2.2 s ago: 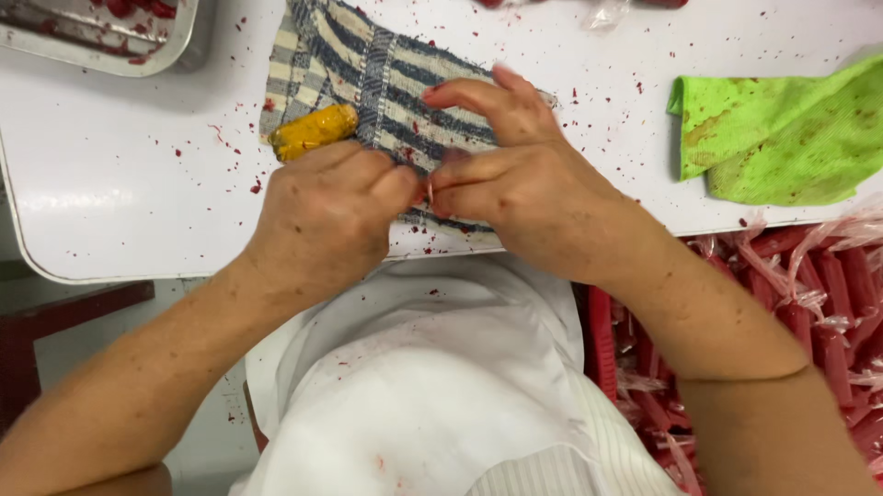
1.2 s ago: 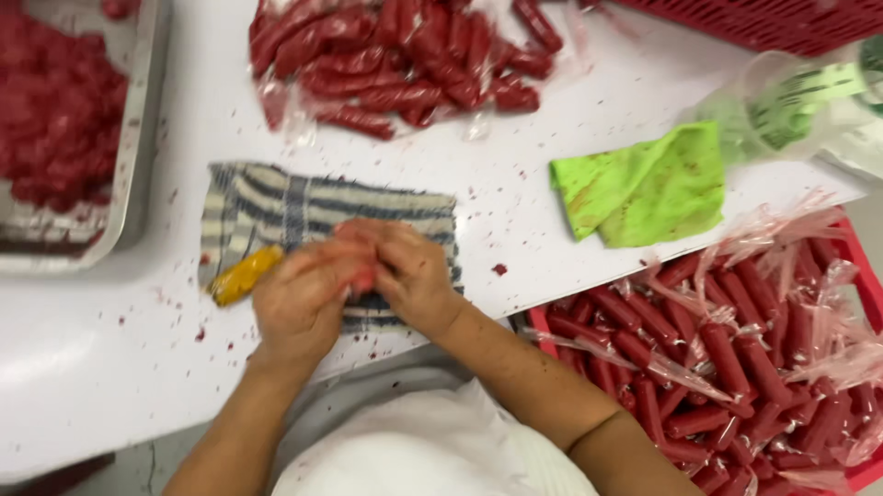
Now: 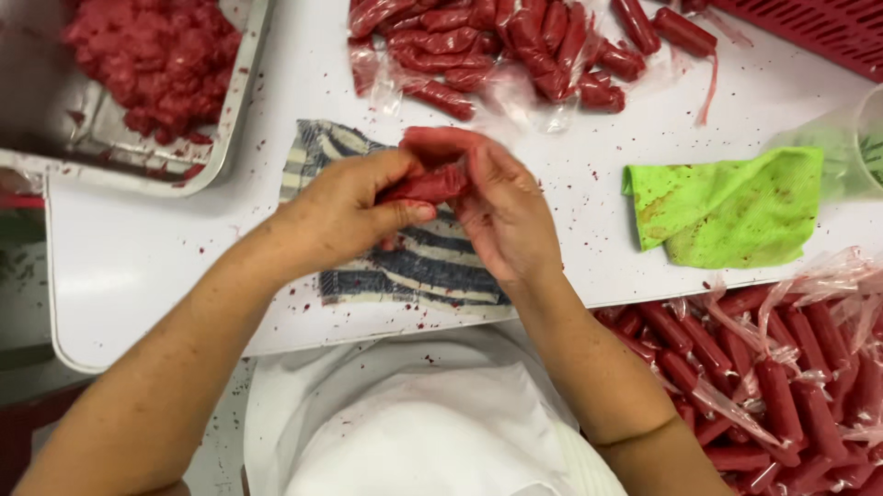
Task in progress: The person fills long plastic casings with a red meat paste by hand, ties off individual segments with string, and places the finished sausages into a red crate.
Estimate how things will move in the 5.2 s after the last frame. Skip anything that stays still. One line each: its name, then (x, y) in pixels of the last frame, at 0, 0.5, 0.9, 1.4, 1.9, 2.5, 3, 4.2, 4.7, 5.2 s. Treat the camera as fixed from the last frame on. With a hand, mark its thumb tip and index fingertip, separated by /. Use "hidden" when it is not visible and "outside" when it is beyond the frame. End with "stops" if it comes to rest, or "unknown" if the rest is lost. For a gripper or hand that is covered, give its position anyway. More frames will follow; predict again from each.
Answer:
red sausage in plastic casing: (428, 185) (412, 249) (394, 265) (405, 298) (329, 327) (239, 330) (441, 196) (421, 355) (412, 256) (474, 222)
left hand: (433, 222)/(420, 212) (444, 259)/(432, 261) (420, 274)/(393, 293) (420, 324)/(386, 329) (334, 337)/(326, 355) (251, 264)/(274, 293) (419, 230)/(411, 230) (424, 305)/(438, 311) (434, 292)/(439, 315) (344, 252)/(324, 218)
right hand: (475, 152)/(428, 146) (451, 198)/(448, 186) (425, 252)/(407, 232) (423, 273)/(457, 280) (372, 271)/(389, 239) (253, 257)/(182, 210) (473, 187)/(473, 215) (465, 346)/(461, 345) (452, 285)/(446, 294) (512, 226)/(511, 221)

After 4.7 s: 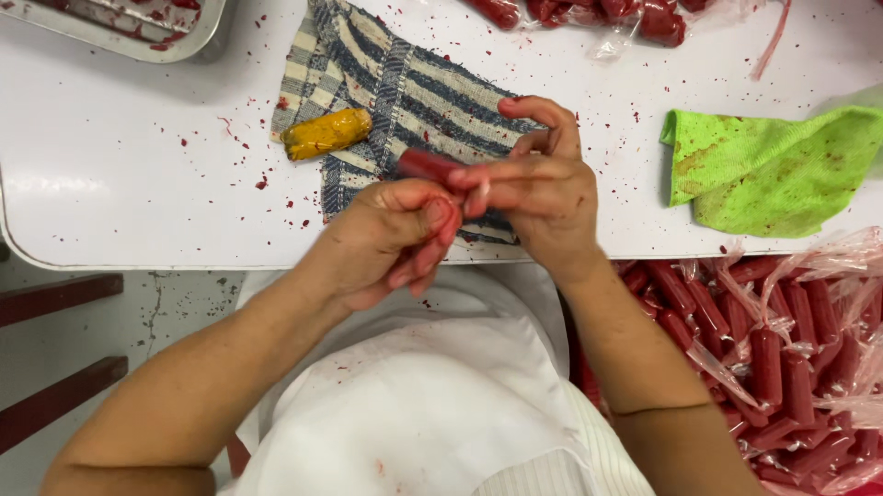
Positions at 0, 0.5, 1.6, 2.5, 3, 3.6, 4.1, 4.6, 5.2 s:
yellow-handled pricking tool: (327, 134) (335, 133) (394, 122) (361, 100) stops
red sausage in plastic casing: (433, 168) (496, 146) (502, 141) (463, 143) (426, 163) hidden hidden hidden hidden
red sausage in plastic casing: hidden hidden hidden hidden outside outside (585, 101) (556, 228) (529, 215)
left hand: (452, 213)/(455, 238) (349, 160)/(329, 118) (404, 145)/(395, 99) (460, 187)/(435, 126) (426, 100)/(433, 107) (460, 132)/(480, 86) (508, 193)/(538, 124) (552, 218)/(547, 233) (507, 217)/(514, 157)
right hand: (477, 204)/(467, 215) (537, 156)/(539, 148) (543, 153)/(547, 139) (461, 149)/(480, 121) (437, 145)/(420, 166) outside (587, 159)/(581, 110) (634, 185)/(623, 151) (589, 177)/(538, 192)

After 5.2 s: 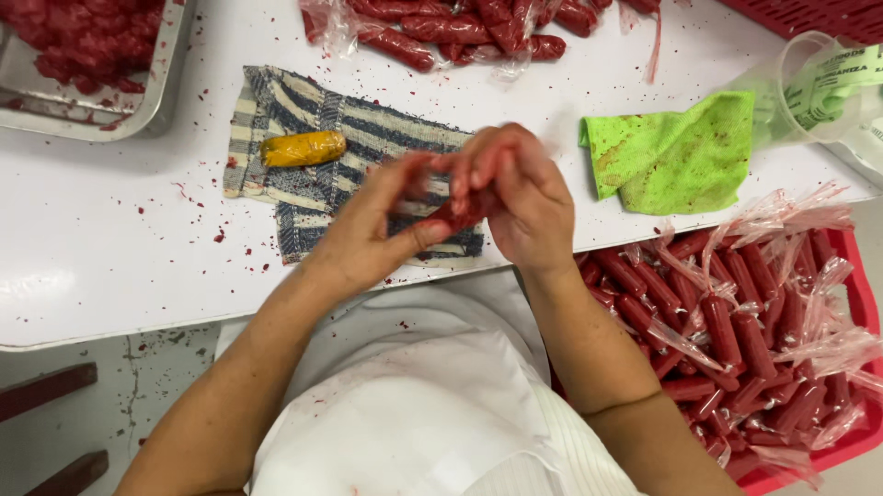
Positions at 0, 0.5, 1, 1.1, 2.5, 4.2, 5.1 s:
yellow-handled pricking tool: (304, 147) (304, 147) (304, 147) (317, 143) (262, 143) stops
red sausage in plastic casing: (455, 214) (391, 187) (421, 184) (429, 179) (449, 155) (163, 371) (397, 213)
left hand: (445, 222)/(445, 171) (387, 96)/(430, 148) unknown
right hand: (500, 173)/(465, 195) (427, 188)/(423, 214) (467, 136)/(459, 158) (485, 133)/(473, 154) (468, 160)/(455, 157) outside (423, 200)/(409, 222)

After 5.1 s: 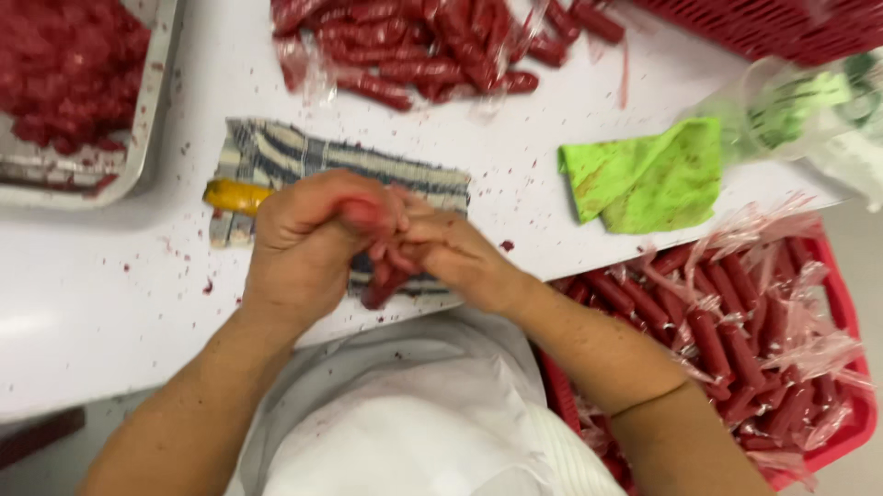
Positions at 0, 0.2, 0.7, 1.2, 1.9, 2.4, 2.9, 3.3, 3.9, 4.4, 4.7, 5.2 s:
red sausage in plastic casing: (384, 281) (406, 253) (392, 262) (386, 327) (378, 279) (388, 260) (419, 218) (390, 275) hidden hidden hidden hidden
red sausage in plastic casing: (466, 48) (466, 48) (466, 48) (466, 48) (466, 48) (466, 48) (466, 48) (466, 48) (464, 39) (452, 186) (461, 221) (384, 240)
left hand: (373, 219)/(379, 235) (373, 249)/(390, 275) (365, 352)/(370, 361) (401, 309)/(411, 300) (345, 283)/(367, 290) (410, 282)/(374, 259) (395, 237)/(393, 219) (342, 183)/(347, 197) (388, 198)/(398, 170) (367, 172)/(410, 158) (463, 212)/(479, 209) (414, 253)/(399, 229)
right hand: (409, 255)/(396, 277) (427, 248)/(416, 267) (375, 330)/(368, 326) (438, 306)/(433, 298) (392, 286)/(392, 292) (406, 282)/(381, 266) (387, 244)/(416, 207) (369, 246)/(352, 264) (464, 44)/(467, 30) (466, 199)/(511, 173) (435, 259)/(449, 248) (437, 200)/(433, 144)

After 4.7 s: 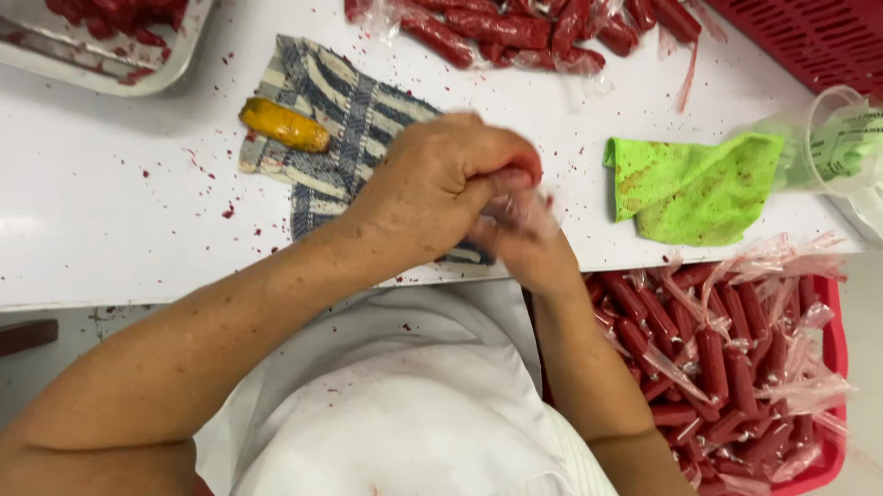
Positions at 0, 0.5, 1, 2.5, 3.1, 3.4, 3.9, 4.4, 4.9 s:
red sausage in plastic casing: (508, 193) (423, 196) (396, 223) (95, 347) (367, 197) (450, 237) (402, 223) (456, 293) (409, 231)
left hand: (517, 182)/(535, 182) (450, 217)/(437, 190) (422, 244)/(387, 258) (94, 351)/(153, 348) (366, 215)/(379, 165) (430, 135)/(426, 186) (303, 213)/(361, 228) (391, 284)/(390, 284) (425, 219)/(436, 240)
right hand: (467, 229)/(484, 221) (494, 163)/(502, 102) (432, 206)/(436, 216) outside (361, 199)/(340, 218) (458, 216)/(428, 241) (405, 236)/(411, 244) (458, 300)/(442, 316) (458, 206)/(451, 203)

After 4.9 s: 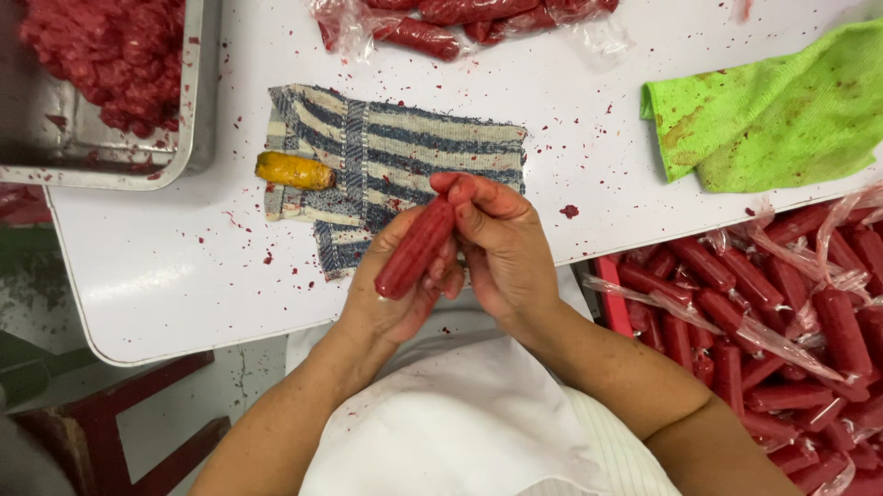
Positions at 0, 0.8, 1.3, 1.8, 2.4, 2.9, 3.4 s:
red sausage in plastic casing: (415, 248) (420, 238) (433, 214) (441, 222) (474, 150) hidden hidden
red sausage in plastic casing: hidden hidden hidden outside outside outside (469, 87)
left hand: (435, 229)/(450, 248) (419, 260)/(419, 243) (457, 260)/(432, 237) (442, 211)/(445, 202) (381, 68)/(398, 65) (471, 24)/(482, 19) (484, 119)/(450, 128)
right hand: (460, 211)/(455, 208) (433, 251)/(430, 266) (436, 230)/(428, 220) (420, 225)/(423, 181) (456, 98)/(445, 116) outside (512, 155)/(493, 96)

